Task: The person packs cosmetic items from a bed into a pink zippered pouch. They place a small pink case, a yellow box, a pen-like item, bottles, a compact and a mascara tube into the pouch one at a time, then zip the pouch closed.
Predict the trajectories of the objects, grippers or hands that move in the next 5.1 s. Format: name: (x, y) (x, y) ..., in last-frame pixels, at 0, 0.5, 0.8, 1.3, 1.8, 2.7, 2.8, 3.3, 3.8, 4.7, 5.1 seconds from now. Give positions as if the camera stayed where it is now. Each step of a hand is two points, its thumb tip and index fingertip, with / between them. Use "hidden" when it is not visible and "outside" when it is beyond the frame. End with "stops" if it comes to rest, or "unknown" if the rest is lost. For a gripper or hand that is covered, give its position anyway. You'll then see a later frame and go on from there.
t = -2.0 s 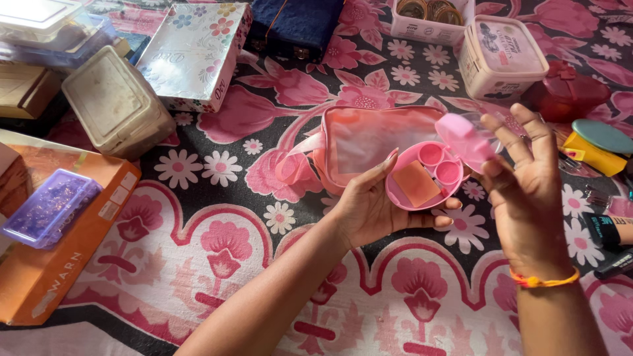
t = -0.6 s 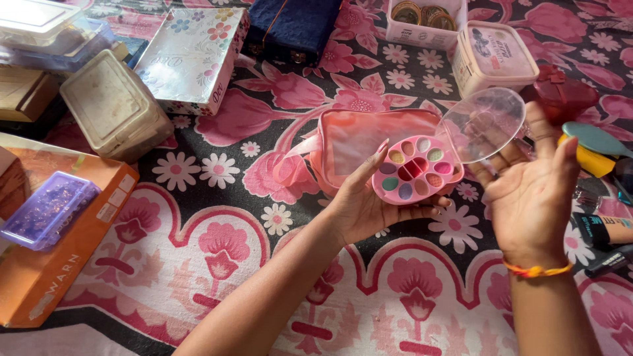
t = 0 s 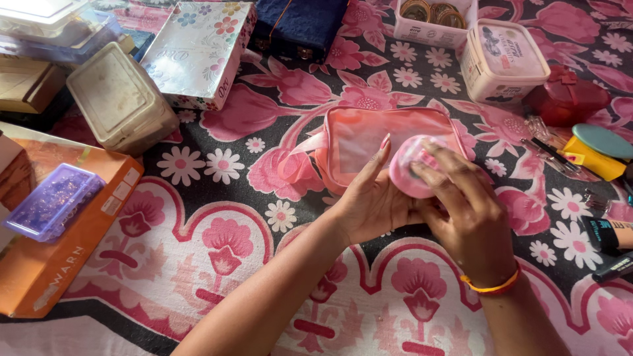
pink oval makeup palette case: (417, 166) (515, 140) (517, 144) (387, 190) (390, 184) (389, 177) (387, 176) (368, 185) (368, 182) (362, 178) (353, 185)
pink zippered pouch: (388, 146) (392, 156) (387, 153) (389, 158) (399, 163) (402, 162) (401, 162) (391, 165) (387, 163) (403, 164) (405, 165)
left hand: (383, 141)/(438, 163) (378, 199)/(393, 163) (356, 166)/(364, 149) (374, 154)/(373, 139) (389, 172)/(390, 154) (378, 159)/(376, 147) (379, 158)/(378, 145) (376, 158)/(376, 144) (369, 154)/(371, 141) (367, 148)/(364, 135) (364, 155)/(368, 141)
right hand: (423, 194)/(419, 161) (540, 146)/(560, 136) (539, 151)/(554, 142) (399, 196)/(405, 182) (400, 192)/(398, 175) (390, 192)/(390, 170) (388, 193)/(397, 159) (393, 175)/(389, 167) (392, 155)/(394, 155) (490, 160)/(480, 146) (344, 193)/(338, 178)

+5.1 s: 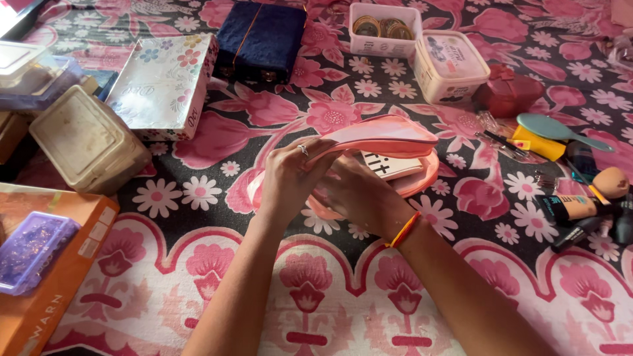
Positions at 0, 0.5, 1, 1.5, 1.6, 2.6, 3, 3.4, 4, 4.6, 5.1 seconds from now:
pink oval makeup palette case: (326, 186) (329, 188) (345, 170) stops
pink zippered pouch: (370, 161) (370, 161) (370, 159) (375, 155) (376, 156) (358, 158) (361, 156) (362, 153) (363, 149) (371, 145) (370, 148)
peach makeup sponge: (610, 183) (610, 183) (599, 174) (593, 169) (617, 148) (387, 140) hidden hidden hidden hidden hidden
teal hand mirror: (552, 130) (552, 130) (552, 130) (552, 130) (552, 130) (552, 130) (552, 130) (552, 130) (552, 130) (547, 119) (624, 64)
left hand: (333, 157)/(335, 143) (337, 155)/(335, 143) (337, 157)/(336, 144) (338, 156)/(339, 142) (339, 156)/(339, 141) (337, 149)/(331, 139) (344, 152)/(338, 143) (354, 158)/(346, 149) (361, 178)/(359, 167) (366, 172)/(361, 161) (353, 161)/(348, 151)
right hand: (319, 195)/(311, 181) (330, 190)/(328, 169) (531, 120)/(517, 108) (585, 167)/(615, 165) (592, 150)/(621, 144) (388, 149)/(389, 134) (389, 147)/(393, 143) (386, 160)/(393, 152) (567, 151)/(567, 146) (544, 143)/(553, 142) outside/(625, 104)

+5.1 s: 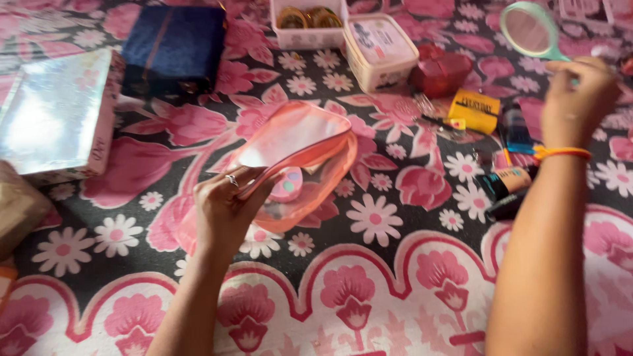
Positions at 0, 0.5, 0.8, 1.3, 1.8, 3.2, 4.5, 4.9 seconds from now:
pink zippered pouch: (291, 161) (277, 168) (284, 168) (281, 170) (274, 172) (283, 163) (263, 180) (263, 180)
teal hand mirror: (534, 34) (351, 156) (279, 189) (272, 163) (287, 170) (285, 149) hidden hidden
yellow Everyday box: (474, 111) (474, 111) (474, 111) (474, 111) (474, 111) (465, 105) (294, 127) (259, 160)
left hand: (273, 178)/(267, 168) (234, 166)/(233, 159) (235, 166)/(235, 156) (234, 166)/(232, 157) (251, 177)/(248, 167) (283, 203)/(278, 183) (296, 203)/(247, 126) (285, 189)/(228, 129)
right hand: (563, 79)/(548, 70) (425, 120)/(407, 137) (344, 172)/(323, 170) (308, 177)/(304, 164) (320, 198)/(287, 175) (470, 128)/(478, 97) (337, 119)/(329, 115) (294, 158)/(280, 147)

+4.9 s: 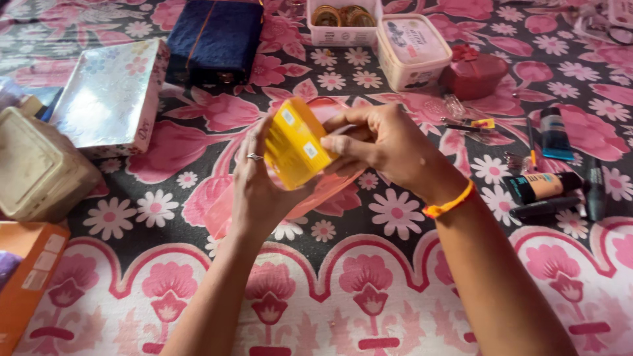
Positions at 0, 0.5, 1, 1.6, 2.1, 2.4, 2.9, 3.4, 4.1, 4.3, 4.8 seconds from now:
pink zippered pouch: (309, 173) (309, 173) (309, 173) (309, 173) (309, 173) (309, 173) (309, 173) (309, 173) (304, 161) (305, 159) (308, 156)
yellow Everyday box: (297, 143) (286, 157) (285, 167) (287, 171) (282, 165) (257, 152) (219, 157) (220, 166) (444, 53) (510, 11) (373, 134)
left hand: (317, 175)/(271, 114) (314, 186)/(282, 121) (323, 205)/(292, 127) (326, 212)/(297, 128) (325, 211)/(283, 120) (302, 193)/(238, 105) (300, 170)/(235, 114) (307, 179)/(255, 118) (316, 206)/(310, 138) (297, 192)/(284, 137) (277, 166)/(278, 133)
right hand: (331, 142)/(318, 132) (340, 160)/(339, 141) (352, 142)/(344, 146) (361, 138)/(357, 153) (360, 140)/(355, 148) (346, 130)/(324, 143) (299, 147)/(302, 127) (289, 180)/(290, 150) (486, 67)/(487, 50) (574, 52)/(550, 47) (429, 128)/(415, 99)

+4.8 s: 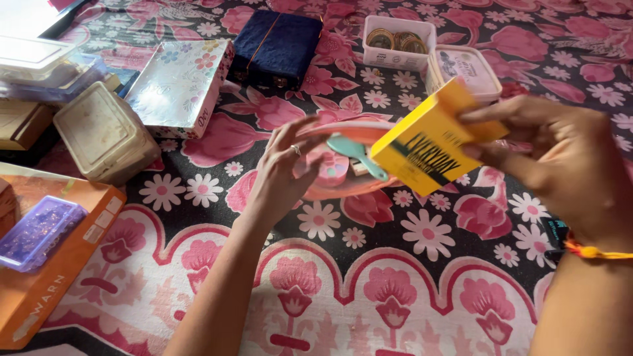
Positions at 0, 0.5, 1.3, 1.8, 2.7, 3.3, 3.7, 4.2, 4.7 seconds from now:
pink oval makeup palette case: (328, 166) (328, 166) (328, 166) (322, 181) (475, 133) (402, 201) (405, 210) (410, 208) (418, 206)
pink zippered pouch: (351, 158) (349, 150) (366, 164) (372, 166) (362, 151) (352, 153) (348, 148) (353, 158) (356, 157)
yellow Everyday box: (435, 140) (335, 162) (321, 158) (329, 155) (319, 141) (306, 131) (308, 126) (318, 154) (318, 154)
left hand: (321, 163)/(329, 133) (303, 172)/(322, 118) (333, 176)/(328, 162) (330, 165)/(321, 167) (317, 150)/(316, 126) (306, 152)/(305, 129) (308, 142)/(312, 122) (296, 143)/(303, 153) (316, 172)/(314, 147)
right hand: (479, 147)/(470, 118) (369, 169)/(362, 139) (345, 178)/(351, 161) (347, 188)/(334, 168) (520, 131)/(510, 110) (414, 206)/(396, 153) (403, 208)/(392, 185) (408, 202)/(405, 183) (420, 197)/(415, 176)

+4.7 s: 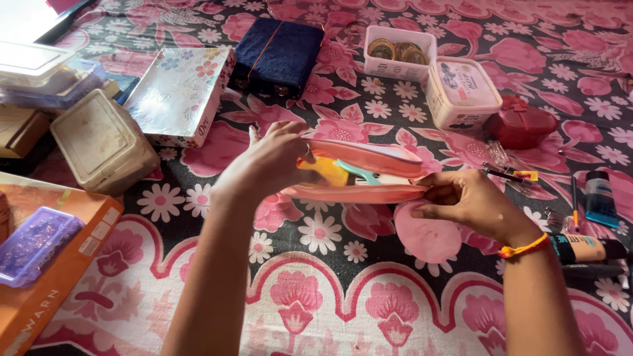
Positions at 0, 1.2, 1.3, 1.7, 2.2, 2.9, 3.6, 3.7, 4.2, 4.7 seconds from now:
pink oval makeup palette case: (427, 231) (346, 178) (344, 179) hidden hidden hidden hidden hidden hidden hidden
pink zippered pouch: (356, 173) (386, 181) (386, 181) (376, 180) stops
black eyeliner pencil: (504, 176) (504, 176) (504, 176) (504, 176) (502, 161) (401, 138) (379, 150) (389, 145) (422, 121) (441, 114)
small silver pencil cap: hidden hidden hidden hidden hidden (372, 116) (331, 101) (297, 93) (303, 99) (314, 100)
left hand: (315, 187)/(313, 161) (318, 172)/(369, 153) (319, 172)/(369, 156) (313, 185)/(330, 181) (337, 154)/(357, 149) (374, 127)/(383, 113) (327, 114)/(333, 106) (296, 104)/(301, 90) (293, 106)/(295, 94) (300, 107)/(303, 98)
right hand: (422, 214)/(415, 192) (358, 194)/(355, 174) (357, 195)/(353, 177) (425, 206)/(410, 202) (497, 162)/(500, 154) (431, 151)/(423, 150) (394, 161)/(397, 183) (409, 152)/(401, 175) (431, 148)/(433, 141) (455, 138)/(446, 137)

